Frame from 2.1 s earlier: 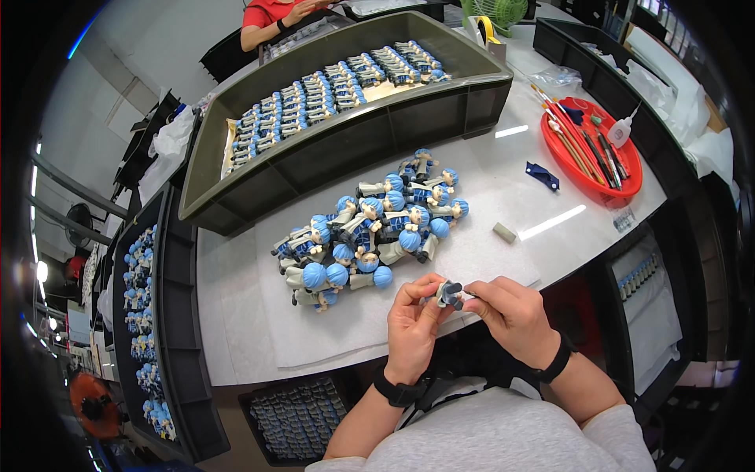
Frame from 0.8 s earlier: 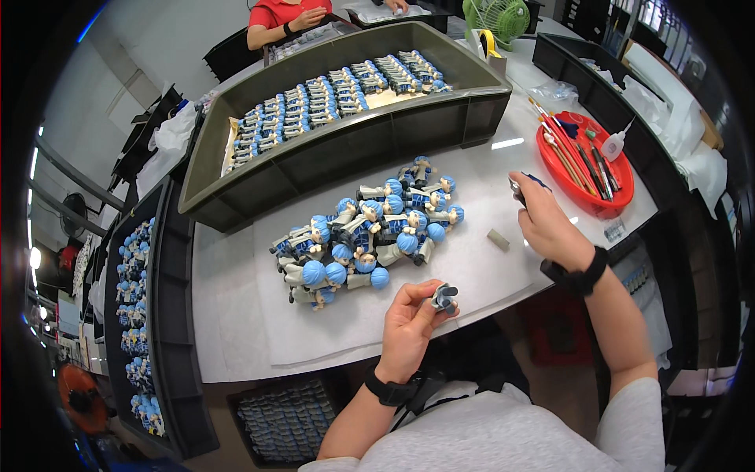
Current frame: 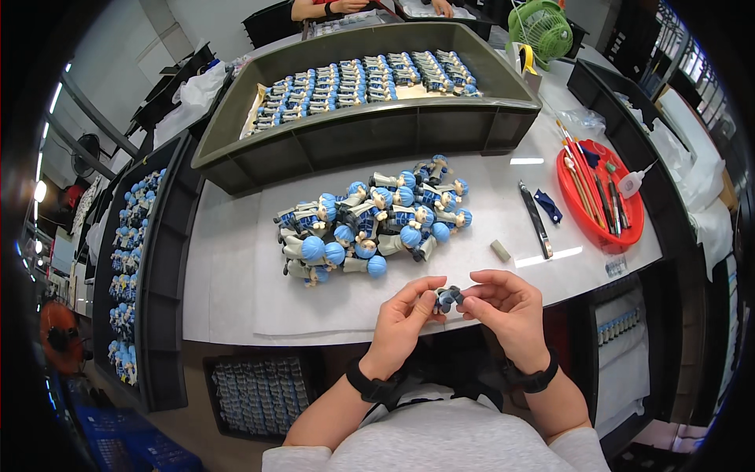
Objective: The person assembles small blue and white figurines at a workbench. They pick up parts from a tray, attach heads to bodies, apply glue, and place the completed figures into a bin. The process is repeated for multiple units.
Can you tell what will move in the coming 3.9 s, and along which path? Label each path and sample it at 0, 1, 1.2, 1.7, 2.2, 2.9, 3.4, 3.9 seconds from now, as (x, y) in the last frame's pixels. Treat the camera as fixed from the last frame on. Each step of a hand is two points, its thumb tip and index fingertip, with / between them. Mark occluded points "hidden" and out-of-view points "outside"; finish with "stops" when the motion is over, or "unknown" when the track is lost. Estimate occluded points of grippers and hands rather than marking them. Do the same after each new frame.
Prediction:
blue-haired figurine: (447, 300) (449, 301) (447, 301) (443, 296) (444, 303) (539, 320) (607, 372) (576, 387)
left hand: (430, 293)/(442, 279) (435, 293)/(445, 286) (433, 293)/(444, 286) (429, 289)/(442, 283) (434, 299)/(440, 274) (456, 307)/(465, 285) (437, 280)/(438, 264) (437, 280)/(438, 266)
right hand: (468, 303)/(470, 274) (466, 308)/(482, 285) (464, 309)/(483, 286) (482, 300)/(488, 275) (499, 300)/(490, 286) (543, 331)/(550, 311) (602, 377)/(606, 376) (572, 395)/(577, 393)

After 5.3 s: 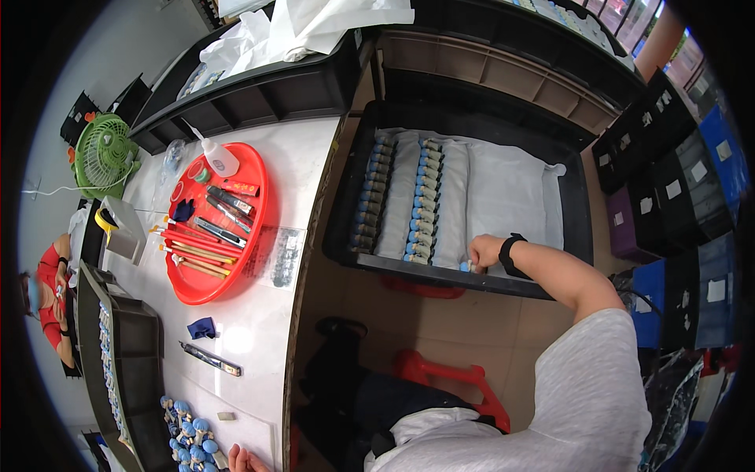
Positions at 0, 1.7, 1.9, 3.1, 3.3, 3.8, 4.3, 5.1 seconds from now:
left hand: (249, 456)/(242, 451) outside outside outside outside outside outside outside/(234, 469)
right hand: (478, 273)/(477, 265) (290, 325)/(254, 322) (234, 343)/(197, 324) (255, 334)/(222, 308) (237, 330)/(208, 311) (236, 339)/(212, 309) (236, 343)/(215, 322) outside/(248, 460)

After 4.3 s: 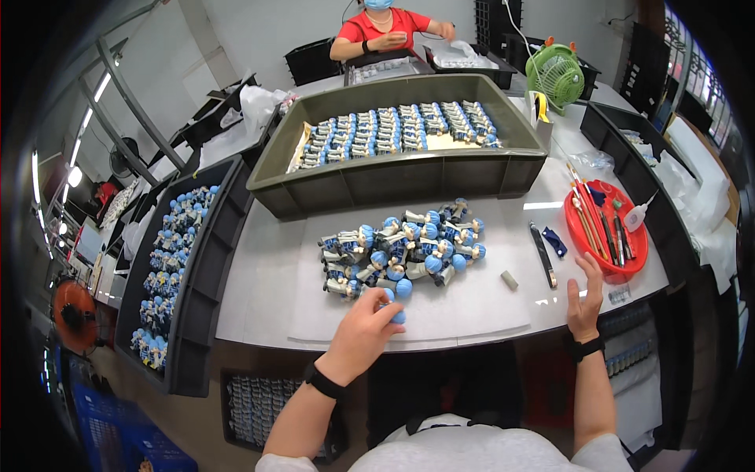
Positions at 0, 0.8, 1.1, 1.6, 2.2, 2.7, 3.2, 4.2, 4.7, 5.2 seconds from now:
blue-haired figurine: (392, 313) (457, 313) (460, 320) (469, 320) (475, 325) (475, 327) (626, 364) (586, 414) hidden hidden
blue-haired figurine: (395, 288) (395, 288) (395, 288) (395, 288) (395, 288) (395, 288) (395, 288) (395, 288) (395, 288) (384, 315)
left hand: (402, 328)/(402, 306) (437, 306)/(449, 290) (440, 310)/(448, 294) (449, 317)/(454, 298) (455, 321)/(465, 307) (460, 338)/(463, 309) (492, 355)/(500, 341) (506, 376)/(517, 362) (437, 331)/(439, 312) (395, 328)/(375, 294)
right hand: (577, 280)/(584, 260) (466, 335)/(474, 306) (471, 337)/(471, 315) (480, 336)/(496, 312) (481, 337)/(494, 317) (492, 338)/(489, 322) (618, 371)/(626, 363) (583, 420)/(588, 416) (639, 362)/(642, 358) (493, 353)/(491, 342)

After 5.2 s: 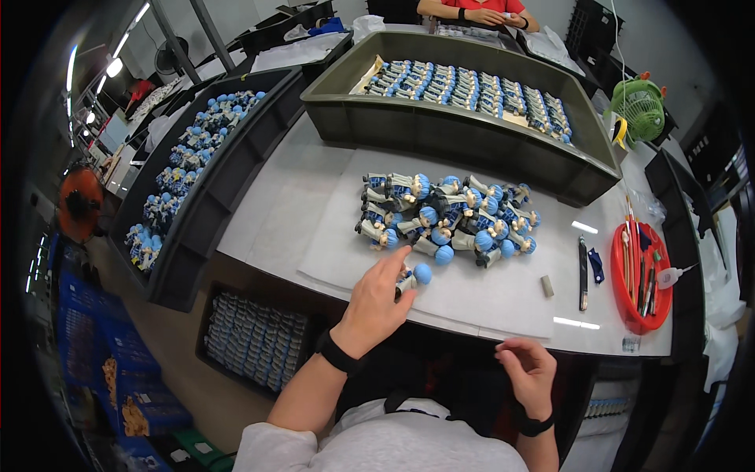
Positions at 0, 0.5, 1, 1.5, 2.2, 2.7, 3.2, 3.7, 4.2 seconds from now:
blue-haired figurine: (412, 278) (485, 318) (480, 313) (478, 317) (484, 322) (506, 338) (603, 434) (557, 444) hidden
left hand: (417, 296)/(408, 252) (483, 328)/(486, 304) (461, 285)/(479, 293) (469, 309)/(474, 287) (465, 311)/(480, 298) (478, 349)/(497, 329) (468, 311)/(472, 301) (468, 315)/(471, 302) (482, 330)/(495, 322)
right hand: (504, 355)/(506, 343) (482, 333)/(499, 304) (483, 338)/(484, 319) (485, 343)/(501, 321) (485, 342)/(501, 322) (501, 348)/(506, 328) (594, 436)/(598, 436) (548, 450)/(553, 451) (563, 453)/(565, 451)

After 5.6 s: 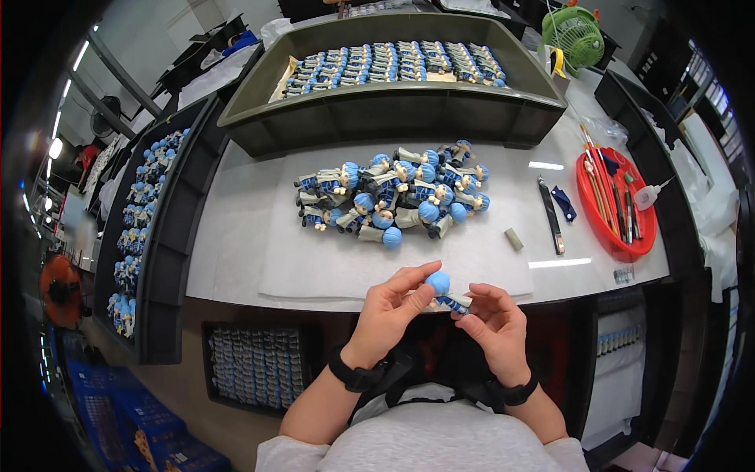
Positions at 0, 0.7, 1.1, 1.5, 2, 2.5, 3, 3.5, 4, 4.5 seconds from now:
blue-haired figurine: (448, 294) (451, 300) (450, 306) (476, 312) (607, 381) (587, 385) hidden hidden hidden hidden
blue-haired figurine: (390, 177) (390, 177) (390, 177) hidden hidden hidden hidden (393, 159) (445, 295) (450, 298)
left hand: (431, 290)/(437, 263) (436, 293)/(442, 274) (437, 298)/(442, 277) (461, 321)/(470, 297) (442, 287)/(451, 275) (448, 294)/(457, 282) (467, 300)/(479, 287) (411, 173)/(405, 155) (428, 279)/(439, 260) (432, 299)/(437, 269)
right hand: (462, 319)/(468, 288) (455, 332)/(478, 290) (462, 328)/(477, 294) (509, 323)/(511, 301) (598, 386)/(604, 381) (579, 390)/(585, 388) (590, 393)/(593, 388) (624, 322)/(626, 312) (491, 307)/(472, 291) (457, 328)/(474, 290)

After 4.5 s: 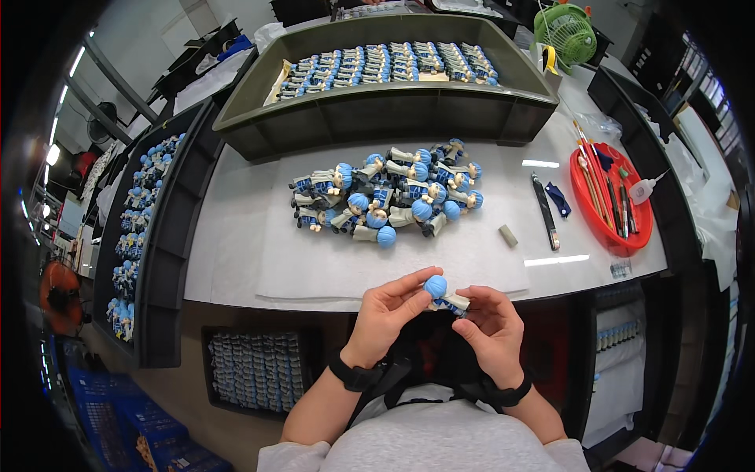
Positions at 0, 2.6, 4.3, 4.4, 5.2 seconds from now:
blue-haired figurine: (375, 236) (375, 218) (466, 277) (465, 278) (463, 284)
small gray sanding block: (507, 235) (507, 235) (507, 235) (507, 235) (475, 279)
left hand: (427, 297)/(432, 267) (367, 247)/(391, 229) (459, 298)/(460, 268) stops
right hand: (453, 325)/(470, 287) (616, 358)/(622, 351) (503, 242)/(508, 221) (499, 244)/(504, 220) (481, 279)/(493, 250)

